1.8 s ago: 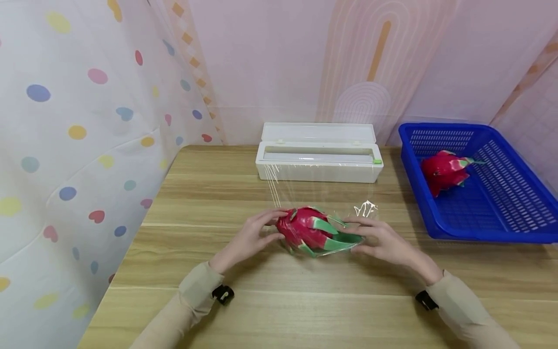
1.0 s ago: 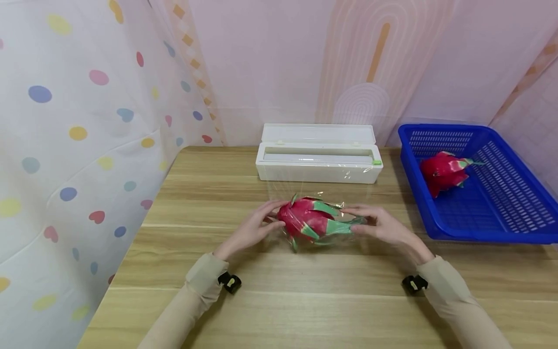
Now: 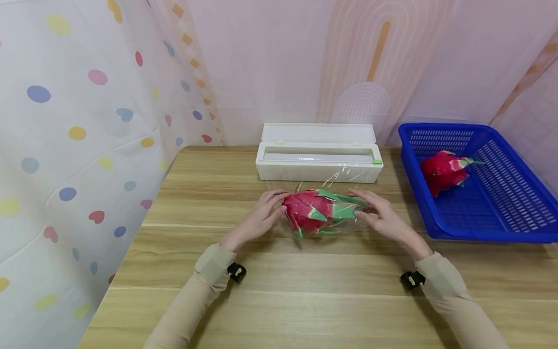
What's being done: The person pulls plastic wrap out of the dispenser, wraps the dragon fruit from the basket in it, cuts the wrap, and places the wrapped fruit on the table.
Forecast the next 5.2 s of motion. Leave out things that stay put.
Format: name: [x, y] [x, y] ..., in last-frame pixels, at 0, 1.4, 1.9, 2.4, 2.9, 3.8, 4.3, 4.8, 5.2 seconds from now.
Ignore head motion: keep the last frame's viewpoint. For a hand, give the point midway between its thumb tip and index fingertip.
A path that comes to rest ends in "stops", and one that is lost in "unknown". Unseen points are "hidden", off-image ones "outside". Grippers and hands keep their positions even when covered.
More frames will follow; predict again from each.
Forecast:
red dragon fruit: [315, 210] [317, 205] [318, 201] [318, 196] [319, 192] stops
clear plastic wrap sheet: [321, 197] [320, 195] [321, 193] [321, 191] [321, 191] [321, 190] [322, 190] [298, 188] [298, 188]
left hand: [276, 200] [292, 211] [294, 203] [294, 194] [294, 188] [295, 187] [289, 179] [286, 179] [288, 167]
right hand: [338, 202] [323, 215] [323, 206] [324, 198] [325, 194] [330, 191] [356, 173] [358, 159] [360, 161]

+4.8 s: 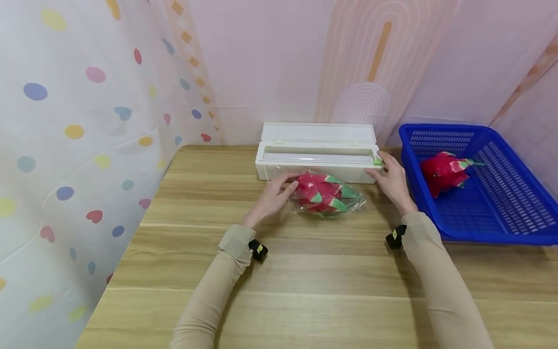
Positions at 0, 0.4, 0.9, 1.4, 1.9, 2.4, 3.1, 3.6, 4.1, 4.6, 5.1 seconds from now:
green slide cutter: [378, 162] [378, 162] [378, 162] [378, 162] [377, 162] [377, 162] [376, 161] [376, 161] [375, 161] [358, 162] [336, 161]
left hand: [286, 179] [287, 167] [330, 154] [361, 162] [363, 166] [365, 166] [365, 167] [363, 166] [362, 167] [347, 170] [327, 164]

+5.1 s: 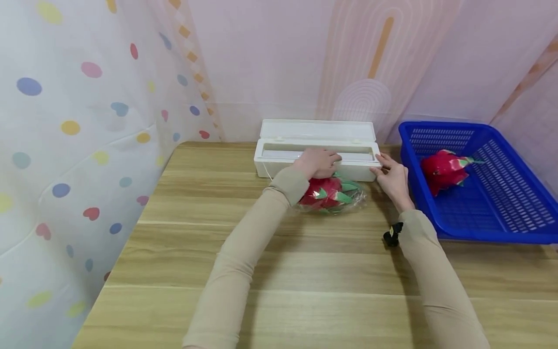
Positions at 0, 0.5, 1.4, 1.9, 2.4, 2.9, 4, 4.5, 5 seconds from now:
green slide cutter: [336, 159] [322, 158] [280, 157] [260, 156] hidden hidden [260, 157] stops
left hand: [326, 162] [311, 161] [270, 160] [250, 159] [260, 161] [261, 163] [272, 184] [280, 190] [281, 184]
right hand: [360, 160] [360, 160] [360, 159] [360, 159] [360, 159] [354, 166] [352, 189] [350, 193] [344, 186]

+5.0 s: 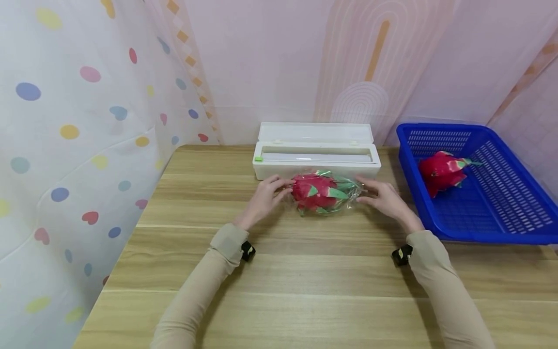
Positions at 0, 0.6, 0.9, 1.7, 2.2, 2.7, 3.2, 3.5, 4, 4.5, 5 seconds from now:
red dragon fruit: [318, 192] [318, 196] stops
clear plastic wrap sheet: [323, 192] [322, 196] [321, 202] stops
right hand: [343, 188] [344, 190] [343, 195] [341, 200] [343, 199] [343, 200] [340, 202] [339, 201] [337, 204] [335, 203] [331, 204]

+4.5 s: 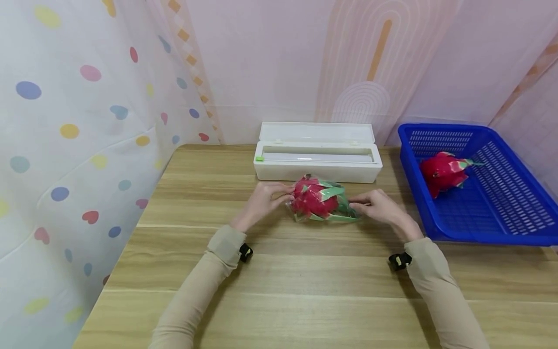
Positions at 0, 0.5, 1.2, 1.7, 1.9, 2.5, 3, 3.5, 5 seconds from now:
red dragon fruit: [318, 199] [317, 200] [317, 199] [319, 201] [320, 201] [320, 202] [302, 205] [274, 205] [189, 189]
clear plastic wrap sheet: [322, 199] [321, 200] [321, 199] [326, 202] [327, 202] [327, 203] [309, 206] [281, 205] [195, 188]
left hand: [281, 194] [279, 192] [279, 177] [317, 204] [319, 204] [320, 204] [302, 206] [274, 201] [188, 181]
right hand: [336, 203] [332, 204] [341, 192] [388, 169] [389, 174] [392, 177] stops

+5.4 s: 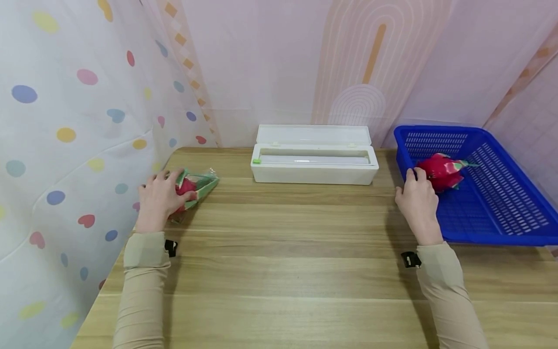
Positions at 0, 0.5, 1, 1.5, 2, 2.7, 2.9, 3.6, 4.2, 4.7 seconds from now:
left hand: [177, 182] [178, 181] [191, 170] [238, 159] [256, 159] [261, 163] [261, 162] [261, 160] [262, 154] [261, 153]
right hand: [390, 178] [390, 178] [389, 178] [367, 157] [348, 159] [347, 163] [348, 162] [348, 160] [347, 154] [348, 152]

